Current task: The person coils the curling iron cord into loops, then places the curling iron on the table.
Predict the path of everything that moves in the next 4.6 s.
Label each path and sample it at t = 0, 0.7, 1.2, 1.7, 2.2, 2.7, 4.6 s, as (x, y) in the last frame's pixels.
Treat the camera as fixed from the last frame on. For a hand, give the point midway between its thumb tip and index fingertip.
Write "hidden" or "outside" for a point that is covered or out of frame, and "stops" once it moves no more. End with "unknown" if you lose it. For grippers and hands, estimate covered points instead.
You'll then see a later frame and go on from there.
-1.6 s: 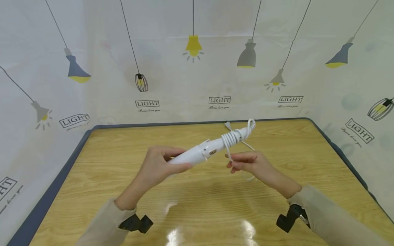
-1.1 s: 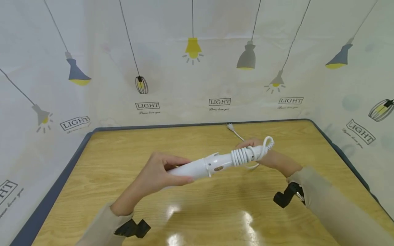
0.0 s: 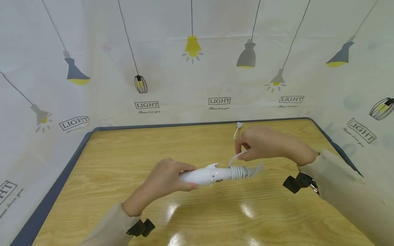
white curling iron with cord: (218, 174) (207, 154) (200, 142) (218, 162) (223, 189) (221, 191) (219, 162)
left hand: (198, 176) (191, 161) (185, 153) (196, 168) (197, 186) (198, 189) (195, 169)
right hand: (237, 157) (224, 159) (225, 154) (237, 158) (234, 171) (237, 168) unknown

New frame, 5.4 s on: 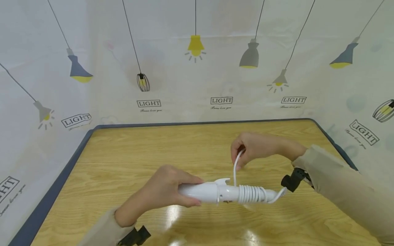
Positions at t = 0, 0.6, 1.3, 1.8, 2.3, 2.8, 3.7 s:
white curling iron with cord: (227, 193) (221, 173) (208, 149) (215, 145) (226, 164) (225, 199) (211, 167)
left hand: (202, 189) (201, 175) (192, 157) (197, 156) (202, 172) (199, 194) (195, 171)
right hand: (235, 164) (233, 161) (225, 159) (223, 157) (230, 157) (234, 174) (225, 159)

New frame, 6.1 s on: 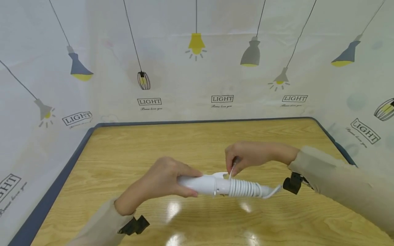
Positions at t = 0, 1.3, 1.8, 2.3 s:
white curling iron with cord: (224, 187) (219, 178) stops
left hand: (200, 184) (204, 176) stops
right hand: (229, 174) (222, 168) (225, 166) (228, 166)

